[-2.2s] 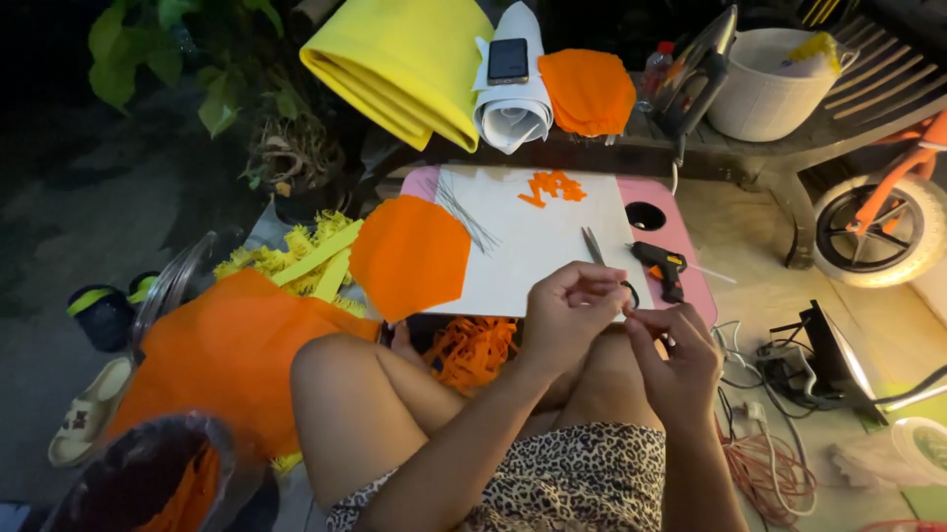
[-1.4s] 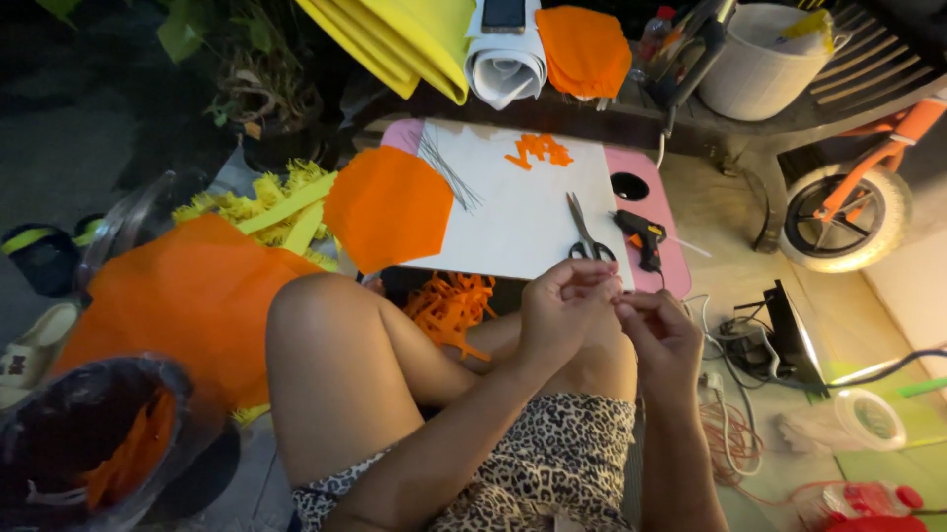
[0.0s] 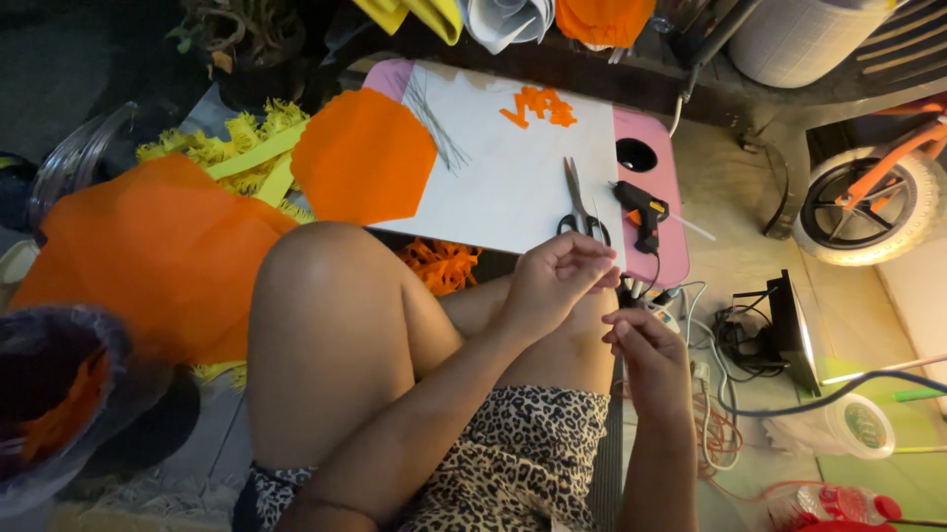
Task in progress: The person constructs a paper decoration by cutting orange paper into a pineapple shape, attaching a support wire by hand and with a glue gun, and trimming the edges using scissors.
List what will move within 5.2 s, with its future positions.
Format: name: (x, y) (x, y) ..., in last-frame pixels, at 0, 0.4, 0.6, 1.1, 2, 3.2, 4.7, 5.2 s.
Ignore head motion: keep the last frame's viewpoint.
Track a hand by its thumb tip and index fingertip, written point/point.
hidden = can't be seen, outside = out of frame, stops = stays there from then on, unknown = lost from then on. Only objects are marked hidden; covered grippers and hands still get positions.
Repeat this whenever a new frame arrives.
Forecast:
thin metal wire: (614, 278) (619, 276) (615, 273) (611, 277) (550, 262) (321, 302) (331, 307) (338, 312)
black-handled scissors: (579, 208) (579, 208) (579, 208) (579, 208) (599, 208) (511, 152) (493, 137) (493, 137)
orange scalloped paper cutout: (365, 158) (365, 158) (365, 158) (365, 158) (365, 158) (365, 158) (419, 188) (562, 158)
left hand: (611, 263)/(612, 251) (615, 257)/(616, 253) (613, 255)/(613, 254) (610, 250)/(612, 252) (543, 242)/(546, 242) (315, 293)/(319, 296) stops
right hand: (618, 322)/(608, 317) (619, 317)/(608, 315) (617, 316)/(608, 316) (613, 315)/(606, 314) (603, 260)/(609, 242) (522, 178)/(513, 166) (449, 227)/(444, 233) (632, 147)/(626, 145)

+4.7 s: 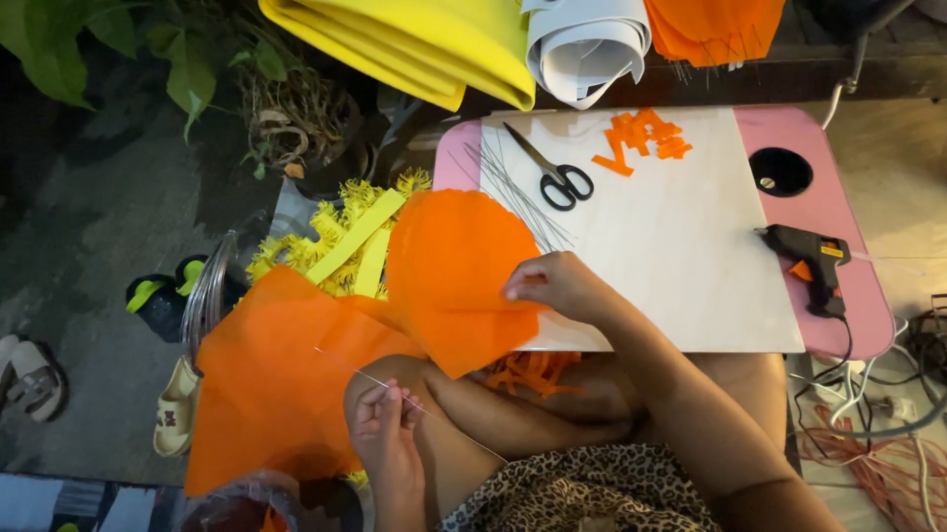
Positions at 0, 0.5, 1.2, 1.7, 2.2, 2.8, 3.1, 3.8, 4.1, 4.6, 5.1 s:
thin metal wire: (405, 399) (414, 404) (420, 402) (425, 402) (407, 409) (505, 343) (609, 311) (613, 287) (612, 288) (615, 312) (611, 304)
black-handled scissors: (549, 170) (549, 170) (549, 170) (549, 170) (538, 176) (519, 190) stops
orange scalloped paper cutout: (466, 275) (635, 242) (658, 265) (641, 272) (626, 282) stops
left hand: (390, 390)/(392, 385) (393, 390)/(396, 387) (403, 387)/(405, 384) (410, 388)/(411, 383) (388, 396)/(392, 393) (480, 319)/(480, 317) (588, 304)/(582, 281) (595, 299)/(595, 258) (597, 303)/(598, 256) (608, 312)/(600, 264) (610, 309)/(601, 264)
right hand: (509, 291)/(505, 296) (729, 173)/(719, 171) (644, 347)/(628, 336) (606, 310)/(608, 302) (545, 224)/(550, 224) (561, 387)/(556, 375) (665, 404)/(665, 386) (653, 368)/(649, 352) (650, 371)/(647, 357) (640, 403)/(645, 392) (637, 394)/(643, 375)

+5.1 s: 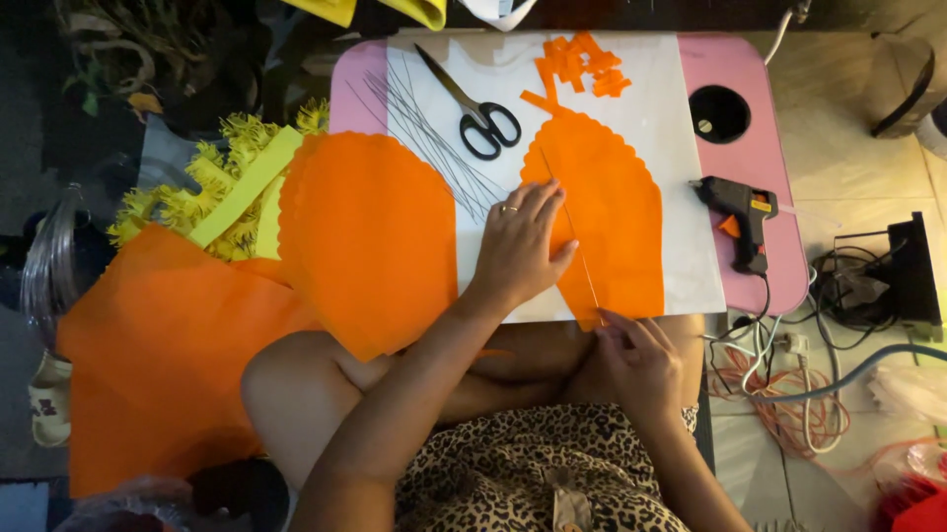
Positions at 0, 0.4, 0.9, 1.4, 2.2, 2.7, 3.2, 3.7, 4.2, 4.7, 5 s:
black hot glue gun: (740, 210) (740, 210) (740, 210) (740, 210) (741, 199) (726, 153) (590, 136) (587, 136) (587, 140) (594, 151) (592, 143)
right hand: (597, 330)/(604, 311) (611, 329)/(609, 311) (610, 334)/(603, 315) (609, 337)/(603, 318) (751, 230)/(775, 219) (747, 194)/(762, 184) (616, 163)/(628, 149) (615, 164)/(626, 147) (619, 167)/(629, 150) (631, 178)/(637, 161) (623, 171)/(634, 152)

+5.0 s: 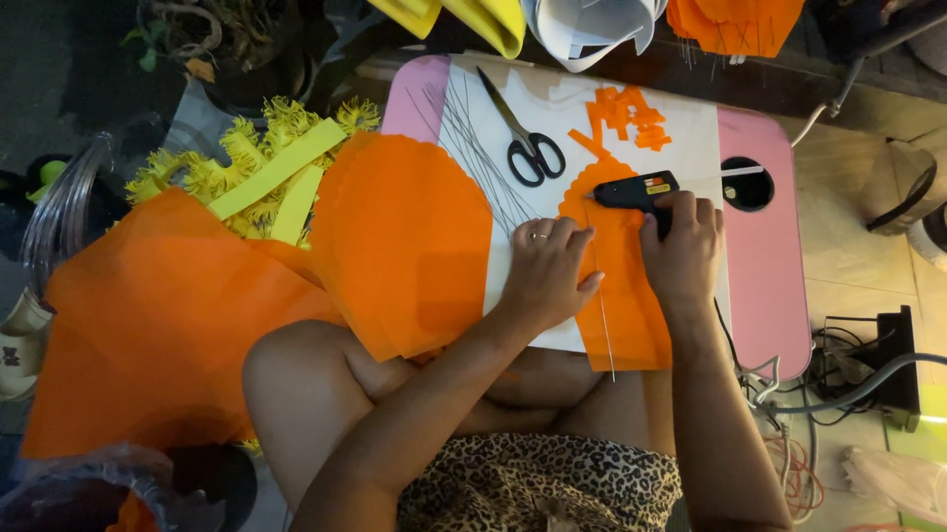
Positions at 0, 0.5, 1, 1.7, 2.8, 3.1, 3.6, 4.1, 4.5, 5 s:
black hot glue gun: (642, 194) (645, 203) (647, 202) (641, 201) (706, 215) (795, 260) (765, 269) (763, 277) stops
left hand: (597, 278)/(589, 232) (595, 278)/(588, 231) (595, 277)/(589, 231) (598, 277)/(590, 230) (598, 276)/(592, 231) (605, 271)/(595, 229) (603, 274)/(594, 232) (601, 272)/(593, 230) (606, 265)/(599, 223) (613, 260)/(600, 222)
right hand: (650, 222)/(664, 207) (654, 232)/(664, 216) (657, 233)/(667, 218) (652, 232)/(662, 219) (713, 245)/(733, 236) (803, 294)/(810, 291) (773, 301)/(784, 295) (636, 337)/(642, 361) (516, 367)/(520, 366) (566, 505)/(563, 510)

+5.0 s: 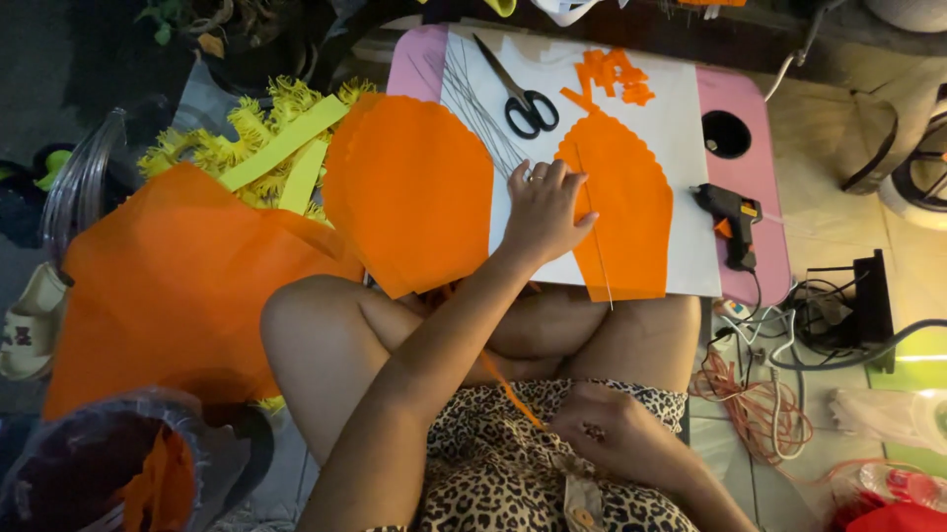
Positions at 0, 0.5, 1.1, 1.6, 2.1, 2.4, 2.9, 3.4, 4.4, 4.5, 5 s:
thin metal wire: (593, 226) (594, 226) (597, 228) (601, 235) (602, 236) (603, 237) (605, 235) (613, 235) stops
long narrow orange paper strip: (500, 381) (531, 414) (564, 289) (580, 298) stops
right hand: (559, 427)/(556, 433) (632, 381)/(631, 388) (650, 173)/(652, 145) (603, 159)/(605, 154) (595, 155)/(601, 150) (594, 156)/(598, 150) (596, 156)/(600, 154) (599, 158)/(604, 157) (616, 175)/(594, 155) stops

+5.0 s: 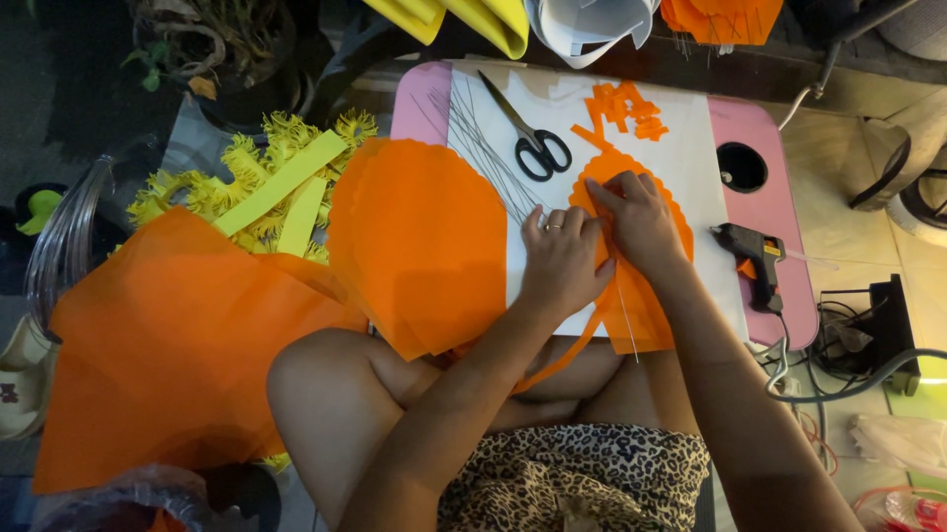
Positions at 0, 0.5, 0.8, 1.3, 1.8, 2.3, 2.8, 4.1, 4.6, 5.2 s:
long narrow orange paper strip: (590, 330) (589, 329) (588, 332) (587, 329) (587, 324) (586, 323) (585, 322) (580, 314) (587, 318) (497, 274)
right hand: (611, 209)/(591, 187) (633, 203)/(601, 174) (617, 214)/(588, 189) (638, 217)/(598, 184) (633, 208)/(592, 189) (616, 207)/(589, 189) (617, 226)/(589, 205) (597, 263)/(610, 236) (627, 229)/(609, 207) (496, 351)/(541, 258)

